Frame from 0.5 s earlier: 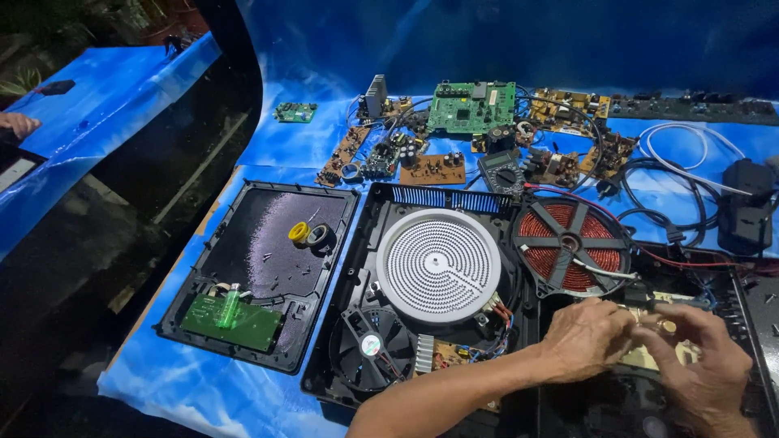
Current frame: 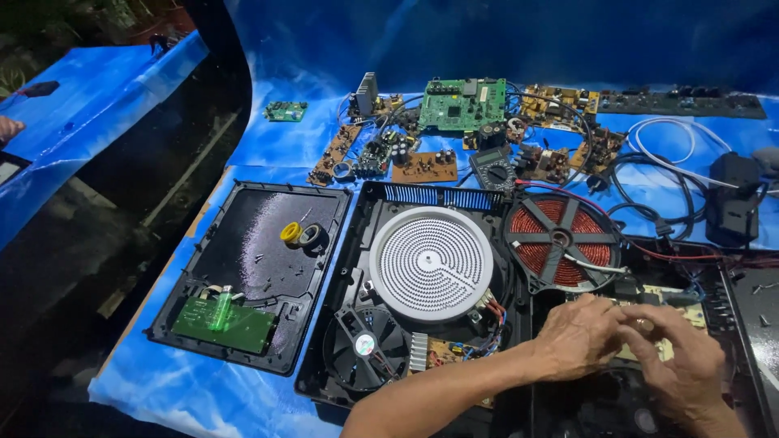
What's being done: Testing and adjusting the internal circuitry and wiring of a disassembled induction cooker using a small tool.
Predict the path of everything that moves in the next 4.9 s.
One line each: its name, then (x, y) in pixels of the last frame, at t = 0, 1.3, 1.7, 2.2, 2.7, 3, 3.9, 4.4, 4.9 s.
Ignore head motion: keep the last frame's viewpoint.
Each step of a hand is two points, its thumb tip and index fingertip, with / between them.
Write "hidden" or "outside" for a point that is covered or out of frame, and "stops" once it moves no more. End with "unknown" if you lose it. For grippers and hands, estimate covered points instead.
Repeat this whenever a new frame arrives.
small brass-coloured metal tool: (645, 326) (658, 334) (661, 330) (658, 333) (649, 336) (655, 338) (629, 331) (635, 327) (630, 334)
left hand: (620, 343)/(621, 320) (505, 216)/(491, 177) (516, 251)/(497, 203) (403, 277)/(291, 263) (311, 270)/(202, 261) (589, 353)/(596, 312) (610, 340)/(607, 338) (611, 336)/(612, 334) (600, 342)/(601, 342)
right hand: (620, 328)/(627, 313) (622, 328)/(634, 323) (623, 328)/(633, 323) (623, 328)/(630, 326) (616, 334)/(626, 330) (623, 331)/(631, 328) (621, 338)/(618, 321) (626, 331)/(620, 311) (619, 347)/(612, 319)

